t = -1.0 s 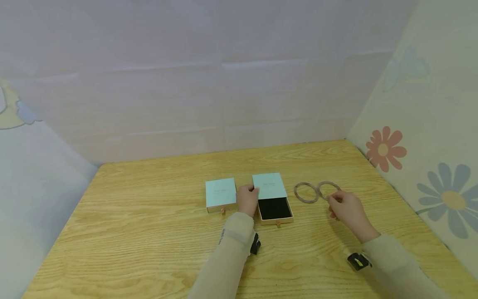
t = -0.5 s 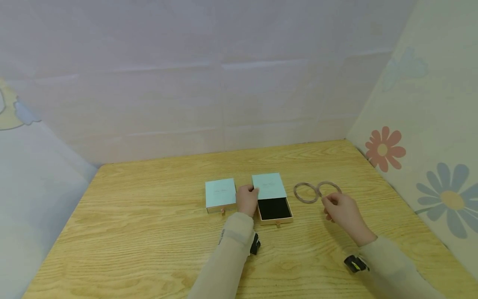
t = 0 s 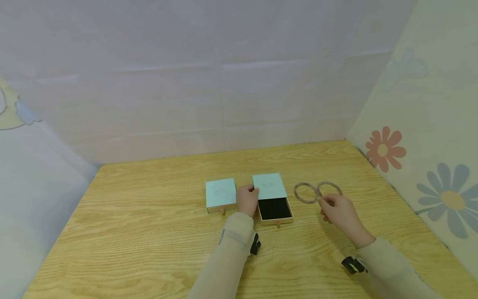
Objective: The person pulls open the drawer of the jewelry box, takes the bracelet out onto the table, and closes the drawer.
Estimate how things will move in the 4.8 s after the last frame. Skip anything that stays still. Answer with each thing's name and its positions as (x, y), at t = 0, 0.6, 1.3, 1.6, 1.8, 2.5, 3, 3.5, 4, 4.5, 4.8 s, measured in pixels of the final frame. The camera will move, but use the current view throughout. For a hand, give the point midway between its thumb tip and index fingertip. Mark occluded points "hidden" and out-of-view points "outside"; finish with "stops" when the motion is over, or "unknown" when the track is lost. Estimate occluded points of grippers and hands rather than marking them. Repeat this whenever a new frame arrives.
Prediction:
right hand: (323, 204) (320, 207) (315, 209) (313, 212) (311, 214) (304, 218) (302, 220) (297, 225) (292, 230) (288, 230) (286, 231)

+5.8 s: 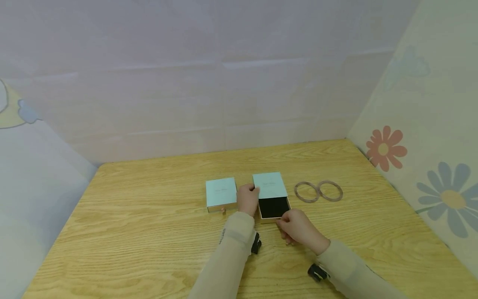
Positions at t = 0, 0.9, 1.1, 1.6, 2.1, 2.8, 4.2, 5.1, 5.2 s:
right hand: (285, 229) (284, 226) (284, 226) (284, 225) (283, 223) (282, 222) (281, 218) stops

